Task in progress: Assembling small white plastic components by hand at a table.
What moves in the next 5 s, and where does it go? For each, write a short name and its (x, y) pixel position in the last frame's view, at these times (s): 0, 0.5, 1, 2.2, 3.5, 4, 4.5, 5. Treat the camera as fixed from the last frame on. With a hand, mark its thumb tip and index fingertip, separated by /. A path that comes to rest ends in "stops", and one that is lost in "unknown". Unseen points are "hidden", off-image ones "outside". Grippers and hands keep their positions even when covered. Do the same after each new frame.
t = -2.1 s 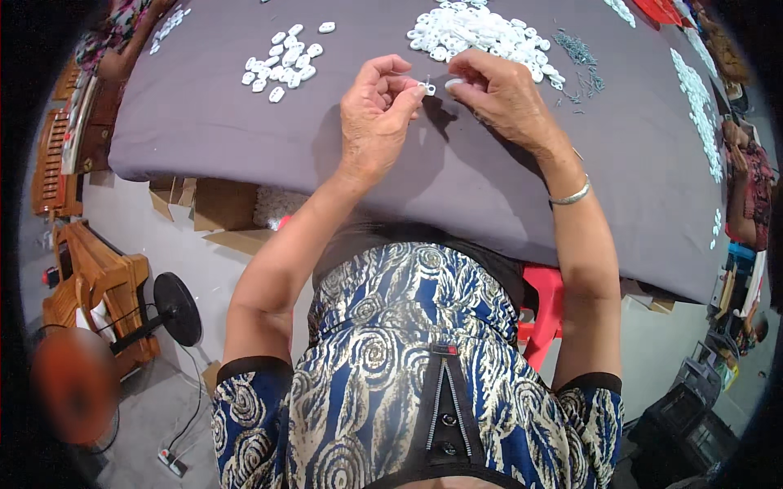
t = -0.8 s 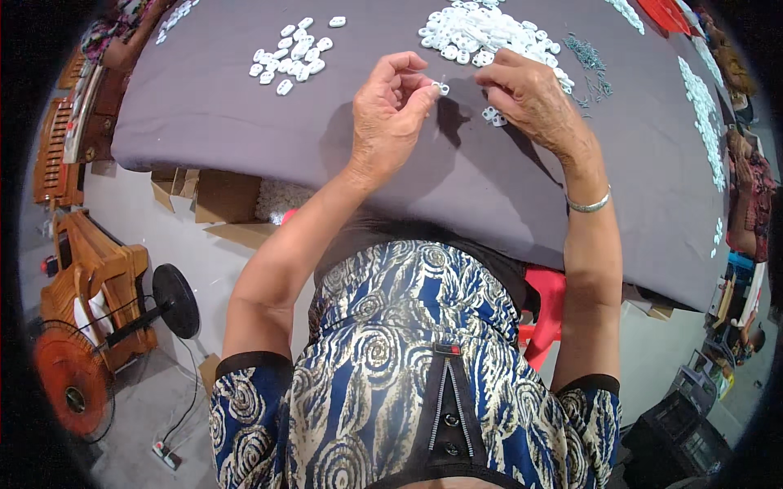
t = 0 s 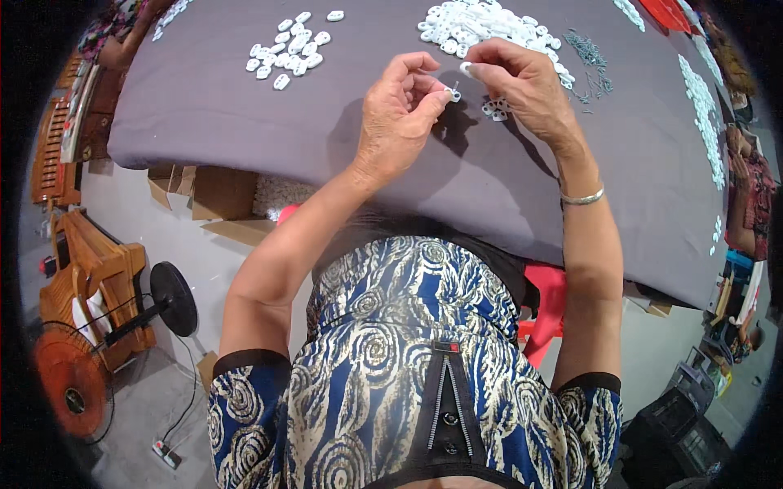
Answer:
small white plastic insert: (454, 95) (456, 97) (454, 97) (449, 96) (451, 93) (446, 98) (445, 102) (431, 113)
white oval plastic shell: (466, 68) (459, 75) (457, 75) (444, 83) (448, 84) (445, 90) (446, 96) (432, 103)
left hand: (446, 95)/(436, 65) (449, 96)/(438, 66) (448, 96)/(437, 66) (441, 93)/(431, 65) (439, 87)/(436, 66) (437, 85)/(432, 58) (437, 90)/(434, 59) (397, 70)/(437, 59)
right hand: (474, 70)/(472, 66) (468, 73)/(462, 72) (465, 75)/(461, 73) (454, 83)/(451, 78) (439, 105)/(456, 90) (431, 113)/(454, 96) (428, 118)/(452, 101) (414, 131)/(437, 110)

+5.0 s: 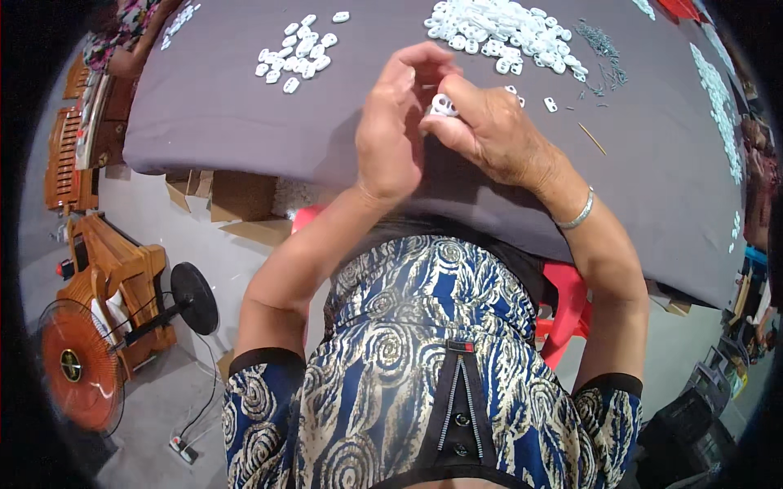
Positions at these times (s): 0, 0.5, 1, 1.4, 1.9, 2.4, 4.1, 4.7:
small white plastic insert: (442, 111) (412, 129) (400, 118) hidden hidden hidden hidden hidden
white oval plastic shell: (442, 101) (411, 120) (400, 110) (397, 110) hidden hidden hidden hidden
left hand: (403, 70)/(444, 57) (388, 87)/(446, 97) (380, 82)/(424, 91) (379, 78)/(425, 91) (406, 73)/(428, 65) (294, 26)/(291, 23) (461, 74)/(452, 46) (458, 78)/(450, 56)
right hand: (424, 130)/(448, 108) (400, 148)/(417, 119) (395, 132)/(401, 111) (391, 131)/(403, 109) (418, 102)/(442, 87) (533, 23)/(532, 25) (485, 55)/(483, 53) (486, 63)/(487, 60)

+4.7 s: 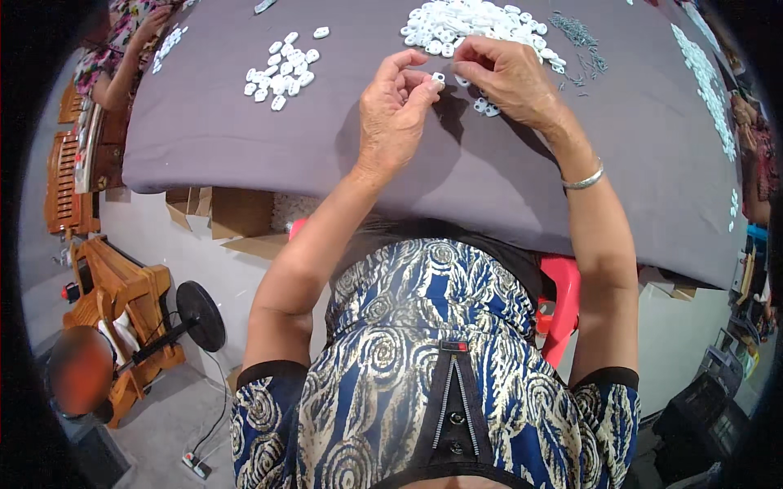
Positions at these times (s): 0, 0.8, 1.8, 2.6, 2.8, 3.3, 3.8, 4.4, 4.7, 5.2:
thin metal spring: hidden hidden hidden hidden hidden (445, 76) (444, 81) (441, 81) (439, 80) (430, 72)
left hand: (437, 83)/(428, 62) (422, 75)/(425, 70) (426, 80)/(427, 70) (440, 83)/(442, 77) (439, 81)/(441, 71) (438, 86)/(426, 58) (442, 92)/(425, 58) (434, 85)/(411, 57) (433, 87)/(410, 61) (425, 83)/(400, 58)
right hand: (464, 65)/(465, 62) (442, 78)/(439, 71) (453, 59)/(453, 62) (488, 115)/(487, 106) (481, 87)/(481, 81) (451, 59)/(446, 64) (444, 69)/(446, 78) (439, 71)/(441, 79) (447, 67)/(443, 71) (495, 50)/(493, 46)

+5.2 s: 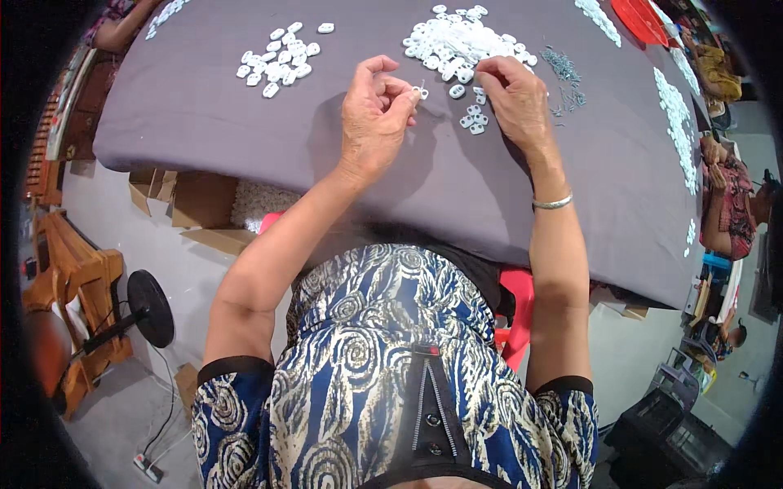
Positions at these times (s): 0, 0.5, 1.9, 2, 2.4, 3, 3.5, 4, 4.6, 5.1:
small white plastic insert: (421, 93) (423, 94) (436, 108) stops
white oval plastic shell: hidden (464, 79) (443, 84) (441, 85) (440, 86) (436, 92) (433, 95) (433, 92) (437, 95) (440, 94)
thin metal spring: (423, 84) (425, 84) (440, 99) (439, 98) (438, 98) hidden hidden hidden hidden hidden
left hand: (417, 93)/(398, 67) (416, 94)/(400, 67) (430, 107)/(420, 77) (430, 107)/(419, 78) (429, 107)/(418, 78) (428, 105)/(417, 76) (428, 105)/(418, 76) (426, 101)/(416, 75) (423, 101)/(418, 73) (429, 99)/(422, 71)
right hand: (486, 73)/(484, 69) (468, 82)/(469, 76) (454, 83)/(450, 85) (453, 83)/(449, 85) (451, 86)/(446, 89) (448, 91)/(442, 92) (445, 97)/(441, 100) (438, 114)/(433, 78) (433, 112)/(436, 85) (427, 113)/(432, 77)

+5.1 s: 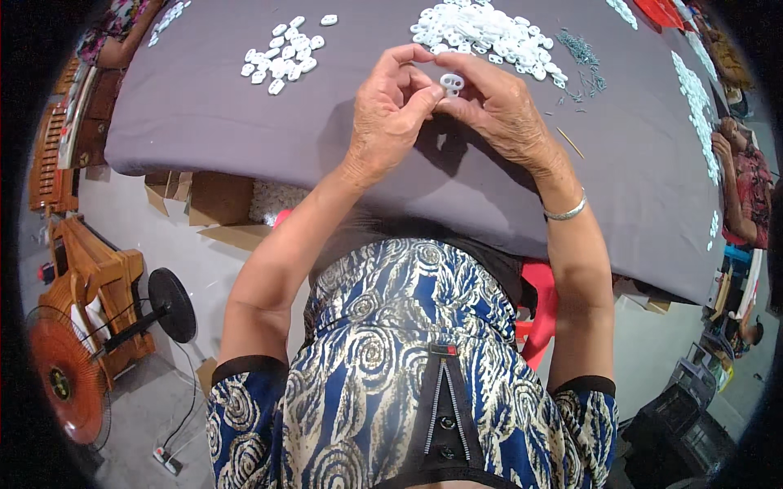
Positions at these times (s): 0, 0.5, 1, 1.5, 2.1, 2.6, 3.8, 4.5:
white oval plastic shell: (451, 82) (449, 85) (445, 93) (403, 111) (403, 109) hidden hidden hidden
left hand: (440, 87)/(432, 59) (442, 90)/(432, 60) (418, 74)/(430, 52) (382, 79)/(427, 85) (382, 74)/(421, 86) (388, 58)/(420, 74) (286, 27)/(286, 22) (406, 64)/(408, 57)
right hand: (439, 102)/(443, 65) (442, 104)/(448, 80) (431, 114)/(443, 100) (398, 129)/(410, 114) (396, 128)/(406, 112) (406, 111)/(407, 98) (509, 48)/(505, 45) (450, 72)/(453, 64)

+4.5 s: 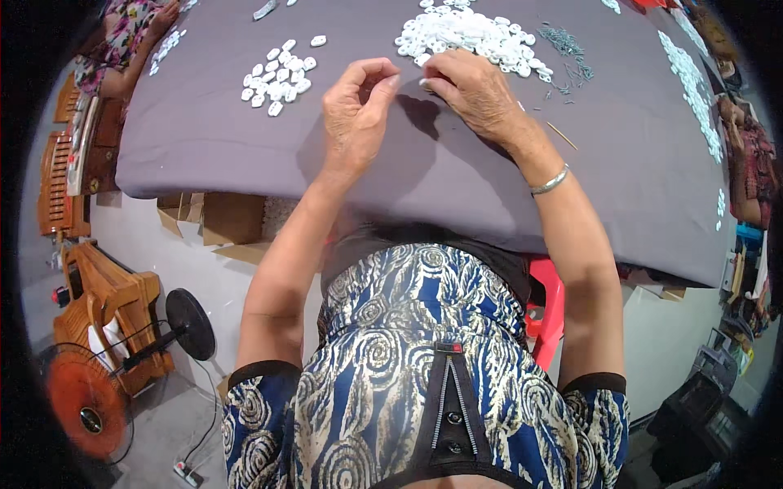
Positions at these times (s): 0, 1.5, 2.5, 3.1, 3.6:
small white plastic insert: (425, 82) (426, 97) (411, 91) (419, 93) (426, 94)
left hand: (392, 77)/(394, 71) (424, 99)/(414, 72) (409, 91)/(399, 70) (415, 94)/(405, 71) (422, 96)/(410, 73)
right hand: (436, 80)/(438, 72) (441, 94)/(443, 97) (514, 76)/(514, 72) (521, 88)/(526, 88) (431, 73)/(429, 78)

